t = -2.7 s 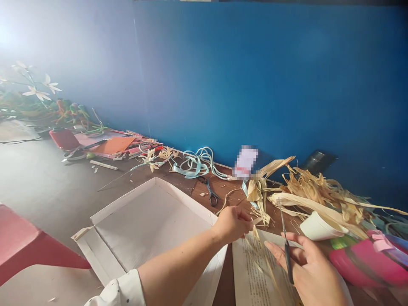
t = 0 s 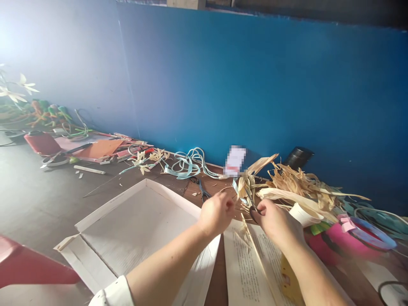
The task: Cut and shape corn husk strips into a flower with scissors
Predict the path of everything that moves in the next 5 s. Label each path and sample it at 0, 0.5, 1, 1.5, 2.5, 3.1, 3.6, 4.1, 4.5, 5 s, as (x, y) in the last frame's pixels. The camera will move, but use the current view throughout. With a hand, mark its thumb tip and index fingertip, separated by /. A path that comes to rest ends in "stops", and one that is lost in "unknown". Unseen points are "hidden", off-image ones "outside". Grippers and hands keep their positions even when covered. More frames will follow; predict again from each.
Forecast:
black-handled scissors: (251, 206) (218, 203) (216, 192) stops
wooden stick: (258, 253) (258, 253) (258, 253) (247, 236) (261, 243) (255, 217) (257, 217) (262, 218) (263, 217) (253, 219)
small corn husk petal: (233, 197) (198, 172) (207, 178) (215, 181) (206, 175) (241, 207) (243, 213) (245, 211) (244, 209) (248, 209)
left hand: (230, 206)/(232, 208) (199, 173)/(199, 175) (208, 180)/(208, 181) (214, 185)/(214, 186) (207, 177)/(207, 177) (243, 210)/(238, 213) (245, 217)/(241, 217) (246, 213)/(241, 217) (242, 208)/(238, 211) (243, 207)/(240, 210)
right hand: (254, 210)/(258, 212) (223, 209)/(225, 209) (259, 222)/(262, 232) (266, 256)/(259, 252) (263, 233)/(258, 227) (246, 208)/(243, 207) (244, 211)/(246, 213) (253, 209)/(252, 212) (251, 211)/(253, 214) (245, 211)/(243, 213)

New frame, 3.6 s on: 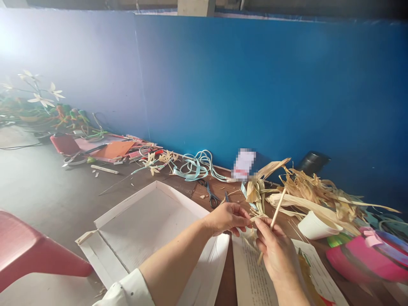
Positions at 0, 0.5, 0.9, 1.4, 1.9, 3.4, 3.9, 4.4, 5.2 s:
wooden stick: (272, 224) (278, 226) (280, 225) (271, 227) (272, 222) (252, 217) (250, 222) (252, 220) (249, 218)
small corn husk petal: (254, 218) (256, 217) (255, 215) (259, 215) (257, 215) (250, 210) (247, 208) (248, 211) (250, 208)
left hand: (256, 223)/(252, 222) (258, 219)/(252, 223) (253, 213)/(249, 217) (254, 213)/(250, 215) (260, 222)/(258, 207) (253, 211)/(247, 214) (252, 216)/(246, 218) (250, 217)/(245, 218) (255, 211)/(246, 215)
right hand: (255, 217)/(257, 219) (265, 216)/(263, 218) (263, 218)/(264, 220) (256, 217)/(254, 219) (263, 217)/(255, 215) (254, 222)/(253, 208) (254, 225)/(252, 210) (255, 223)/(252, 215) (252, 221)/(250, 208)

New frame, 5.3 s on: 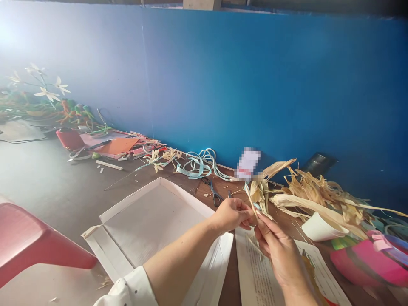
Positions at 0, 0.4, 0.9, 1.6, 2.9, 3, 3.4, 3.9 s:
wooden stick: (256, 218) (287, 216) (258, 217) (266, 219) (284, 234) (283, 233) (294, 235) (293, 245)
small corn husk petal: (255, 211) (253, 206) (255, 213) (258, 213) (256, 236) (256, 236) hidden hidden
left hand: (259, 214)/(251, 217) (250, 209)/(247, 212) (256, 214)/(249, 217) (256, 214)/(250, 217) (248, 226)/(248, 227) (251, 233)/(250, 236) (248, 238)/(247, 241) (270, 239)/(267, 237)
right hand: (257, 221)/(253, 212) (290, 218)/(291, 207) (262, 224)/(259, 212) (265, 220)/(264, 213) (275, 238)/(274, 245) (275, 238)/(273, 244) (283, 240)/(283, 244) (273, 236)/(273, 236)

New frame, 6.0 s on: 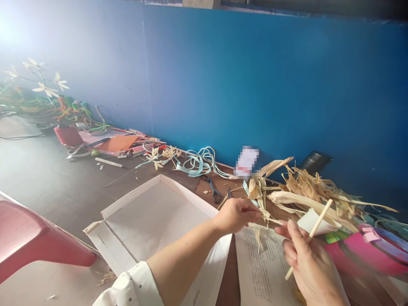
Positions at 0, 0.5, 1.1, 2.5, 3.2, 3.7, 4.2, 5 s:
wooden stick: (309, 238) (309, 235) (306, 230) (273, 215) (268, 220) (279, 222) (293, 218) (304, 220)
small corn husk petal: (273, 221) (270, 222) (269, 224) (261, 206) (265, 210) (262, 208) (263, 210) (262, 212)
left hand: (263, 215)/(261, 217) (266, 217)/(261, 222) (270, 224)/(266, 226) (256, 211)/(253, 213) (257, 212)/(254, 214) (258, 212)/(254, 215) (260, 215)/(255, 218) (256, 215)/(254, 219)
right hand: (286, 220)/(281, 222) (279, 222)/(278, 224) (278, 220)/(276, 223) (275, 219)/(276, 205) (269, 223)/(269, 209) (281, 223)/(282, 208) (290, 220)/(290, 211) (302, 223)/(304, 213)

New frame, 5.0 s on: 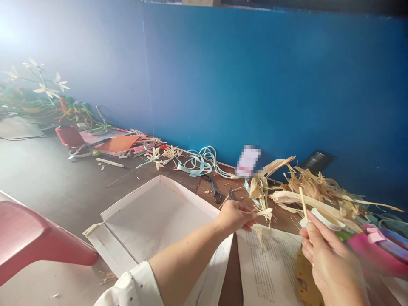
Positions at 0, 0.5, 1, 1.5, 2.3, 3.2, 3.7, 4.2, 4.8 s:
wooden stick: (307, 219) (273, 235) (273, 240) (298, 244) (297, 241) (292, 241) (302, 236) (302, 230) (279, 220)
small corn husk petal: hidden hidden (266, 237) (280, 227) (277, 229) (274, 223) (272, 223) (270, 220) (265, 214)
left hand: (258, 215)/(256, 219) (242, 221)/(243, 223) (244, 221)/(242, 224) (274, 233)/(270, 231) (278, 236)/(272, 237) (274, 225)/(267, 229) (264, 226)/(264, 226) (260, 225)/(266, 219) (261, 216)/(260, 221)
right hand: (304, 222)/(307, 213) (266, 238)/(269, 249) (264, 241)/(267, 251) (280, 229)/(278, 231) (277, 227)/(277, 227) (292, 227)/(277, 219) (277, 226)/(279, 231) (279, 220)/(279, 224) (273, 218)/(268, 218)

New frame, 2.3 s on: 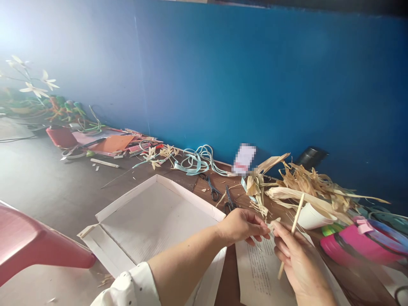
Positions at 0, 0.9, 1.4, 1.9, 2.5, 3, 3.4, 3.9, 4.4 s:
wooden stick: (291, 235) (287, 236) (297, 231) (297, 225) (274, 216) (255, 213) (267, 210) (266, 215) hidden
small corn husk petal: (273, 224) (269, 219) (268, 219) (266, 216) (261, 210) (253, 211) (255, 203) (258, 210) (255, 214)
left hand: (274, 232)/(267, 232) (270, 220)/(263, 225) (260, 222)/(260, 222) (256, 221)/(262, 215) (258, 213)/(256, 217) (254, 211)/(252, 215) (251, 208)/(250, 212) (253, 211)/(252, 215) (257, 213)/(254, 217)
right hand: (273, 223)/(273, 223) (287, 222)/(273, 215) (273, 221)/(275, 226) (274, 216)/(275, 220) (269, 214)/(264, 214) (259, 220)/(253, 209) (271, 216)/(271, 202) (268, 218)/(266, 208) unknown

